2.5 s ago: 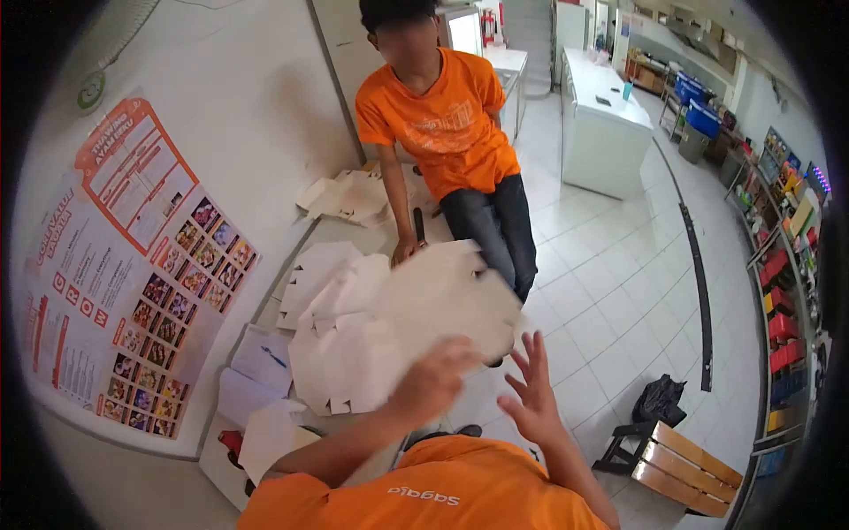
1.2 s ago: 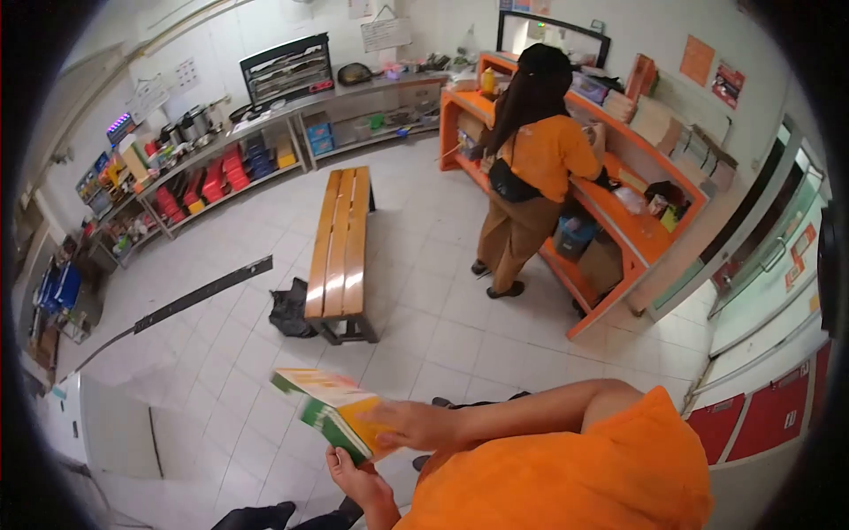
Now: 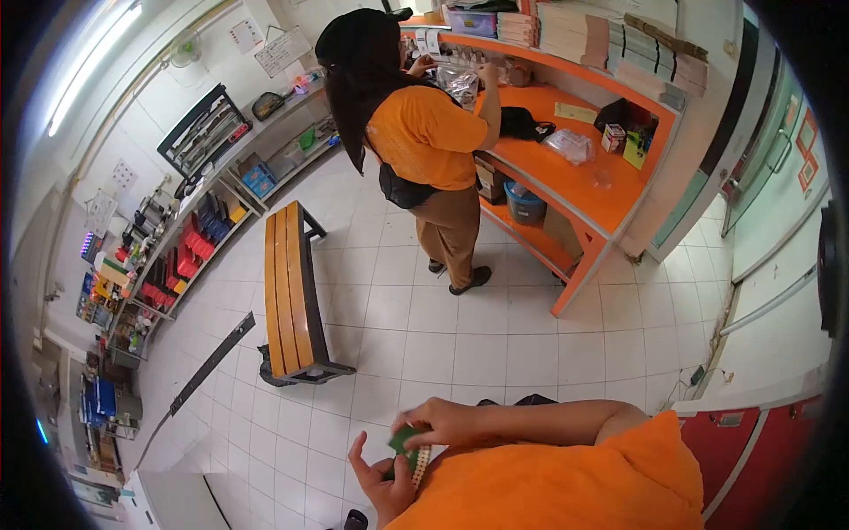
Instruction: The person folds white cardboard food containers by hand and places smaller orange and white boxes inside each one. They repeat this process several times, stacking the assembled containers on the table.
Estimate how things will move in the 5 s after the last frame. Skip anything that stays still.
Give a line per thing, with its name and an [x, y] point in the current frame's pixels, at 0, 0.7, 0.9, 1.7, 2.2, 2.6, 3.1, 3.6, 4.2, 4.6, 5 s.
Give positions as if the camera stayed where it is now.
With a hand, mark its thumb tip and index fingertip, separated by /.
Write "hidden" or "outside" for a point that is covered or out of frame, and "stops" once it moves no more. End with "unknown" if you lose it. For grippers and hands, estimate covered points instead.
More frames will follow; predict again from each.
orange, yellow and green cardboard food box with white inside: [410, 448] [421, 398] [421, 387] [384, 447] [378, 445] [413, 453] [432, 464] [395, 439] [357, 511] outside outside
left hand: [401, 457]/[359, 432] [393, 454]/[368, 441] [397, 453]/[388, 440] [367, 437]/[369, 423] [374, 444]/[381, 435] [425, 470]/[415, 451] [437, 475]/[403, 448] [419, 459]/[364, 452] outside outside outside
right hand: [411, 447]/[398, 435] [469, 382]/[459, 373] [475, 362]/[461, 366] [402, 440]/[401, 423] [407, 456]/[401, 454] [424, 466]/[407, 442] [443, 460]/[441, 449] [383, 435]/[381, 433] [335, 509]/[333, 504] outside outside

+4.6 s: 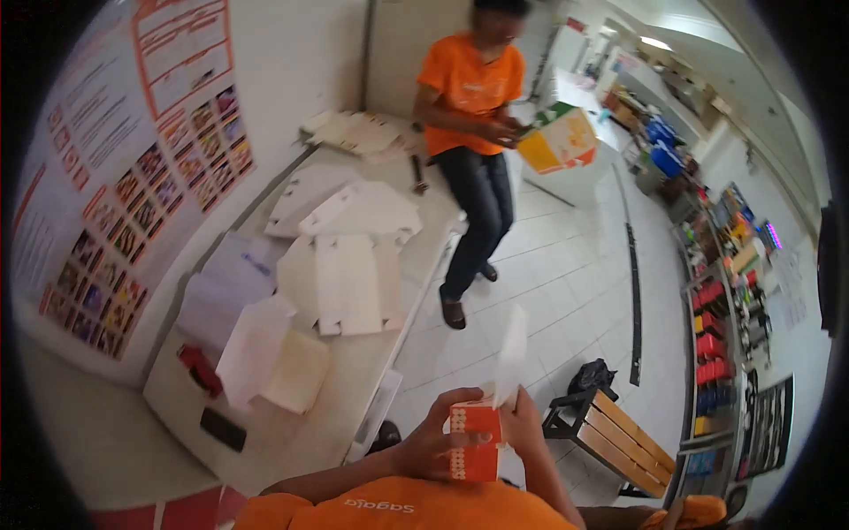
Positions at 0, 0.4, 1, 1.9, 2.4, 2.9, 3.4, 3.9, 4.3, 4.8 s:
orange, yellow and green cardboard food box with white inside: [483, 431] [329, 312] [283, 358] [284, 365] [288, 365] stops
orange, yellow and green cardboard food box with white inside: [345, 282] [345, 282] [345, 282] [345, 282] [343, 287] [342, 291] [335, 287] [348, 246] [417, 208] [674, 398]
left hand: [482, 464]/[489, 427] [289, 400]/[263, 394] [285, 406]/[263, 396] [282, 398]/[270, 380] [379, 207]/[337, 202] [152, 74]/[115, 152] outside unknown
right hand: [489, 399]/[498, 388] [330, 324]/[332, 298] [303, 337]/[295, 318] [294, 332]/[297, 321] [360, 252]/[354, 221] [359, 237]/[358, 234] [361, 238]/[360, 234] [363, 201]/[369, 193] [486, 229]/[489, 218] [698, 414]/[702, 410]

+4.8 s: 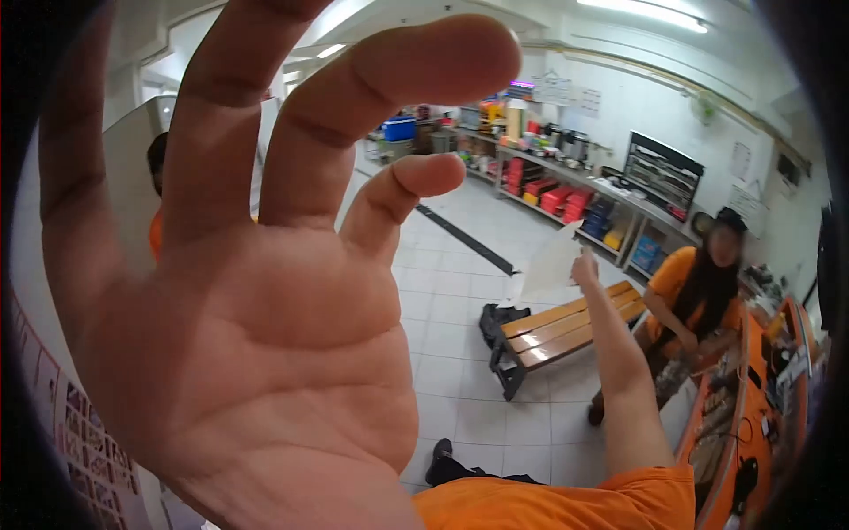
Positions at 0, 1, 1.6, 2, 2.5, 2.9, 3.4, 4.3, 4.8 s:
orange, yellow and green cardboard food box with white inside: [547, 268] [651, 257] [552, 497] [591, 516] [575, 511] outside outside outside outside
right hand: [574, 253]/[574, 247] [657, 246]/[657, 239] outside outside/[619, 528] outside/[610, 519] outside/[598, 526] outside outside outside

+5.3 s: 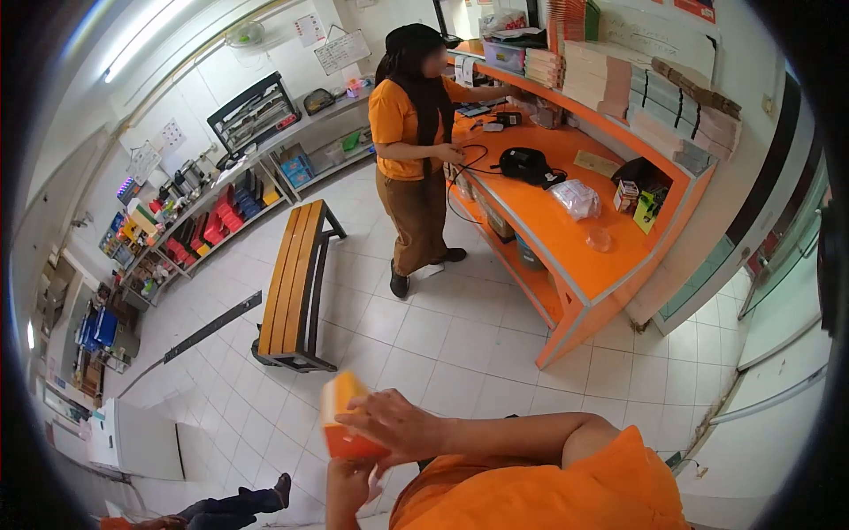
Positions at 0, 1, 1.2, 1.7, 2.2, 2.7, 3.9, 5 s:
orange, yellow and green cardboard food box with white inside: [350, 421] [348, 450] [316, 443] [293, 468] outside outside outside outside
left hand: [376, 453]/[376, 450] [390, 451]/[337, 439] [357, 460]/[307, 445] [322, 476]/[274, 461] outside outside outside outside
right hand: [363, 456]/[351, 421] [363, 426]/[360, 432] [330, 418]/[324, 393] [301, 440]/[298, 441] outside/[249, 527] outside outside outside

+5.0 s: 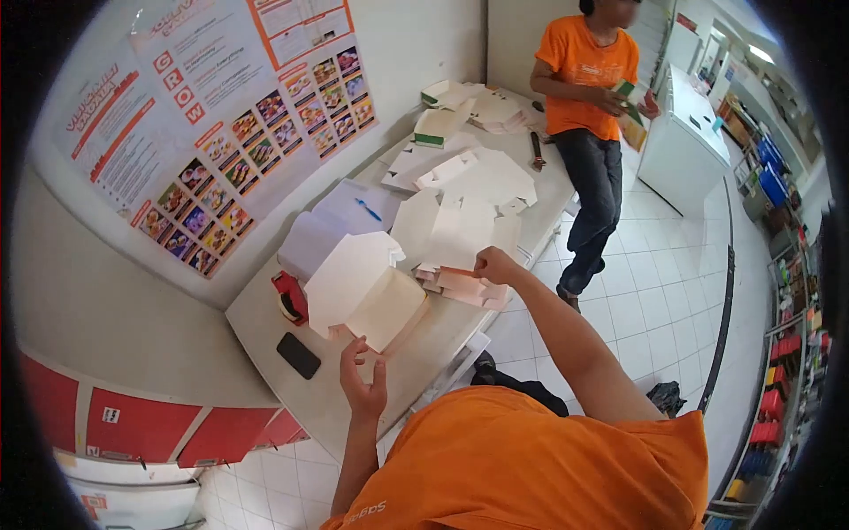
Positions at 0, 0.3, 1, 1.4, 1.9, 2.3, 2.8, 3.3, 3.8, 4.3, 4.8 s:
orange, yellow and green cardboard food box with white inside: [448, 238] [457, 250] [449, 245] [442, 242] [606, 307] [580, 446] [564, 432] [555, 416] [544, 417] [549, 413] [552, 444]
left hand: [379, 356]/[362, 336] [462, 336]/[459, 330] [506, 277]/[501, 252] [446, 229]/[444, 222] [548, 394]/[578, 379] [583, 406]/[587, 424] [576, 448]/[584, 444] [556, 418]/[567, 420] [552, 421]/[561, 428] [548, 419]/[558, 408] [514, 436]/[539, 405]
right hand: [474, 269]/[479, 268] [474, 294]/[479, 286] [586, 338]/[593, 330] [604, 378]/[607, 374] [614, 370]/[650, 344] [554, 503]/[558, 482] [580, 476]/[606, 468] [544, 449]/[570, 441] [514, 453]/[532, 442] [535, 462]/[573, 450] [529, 469]/[545, 461]

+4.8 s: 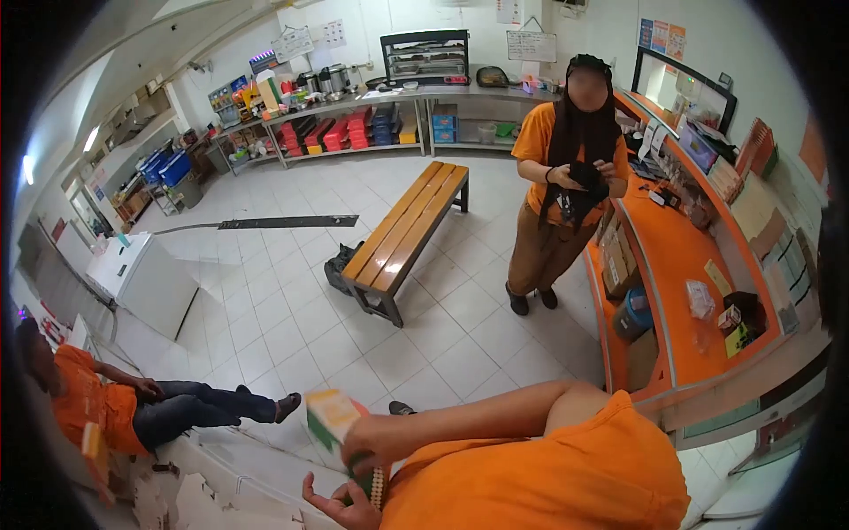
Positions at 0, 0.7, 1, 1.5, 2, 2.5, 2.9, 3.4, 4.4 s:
orange, yellow and green cardboard food box with white inside: [348, 435] [319, 425] [301, 422] [282, 449] [300, 450] [364, 471] [351, 470] [331, 461] [273, 497]
left hand: [346, 482]/[308, 473] [316, 475]/[300, 459] [303, 456]/[289, 440] [272, 463]/[277, 447] [307, 465]/[311, 447] [363, 478]/[328, 457] [366, 469]/[333, 452] [375, 483]/[318, 466] outside
right hand: [358, 464]/[347, 450] [364, 390]/[362, 377] [343, 469]/[339, 461] [319, 474]/[315, 466] [323, 457]/[318, 444] [368, 459]/[365, 445] [381, 467]/[383, 459] [319, 442]/[298, 413] [263, 525]/[265, 527]

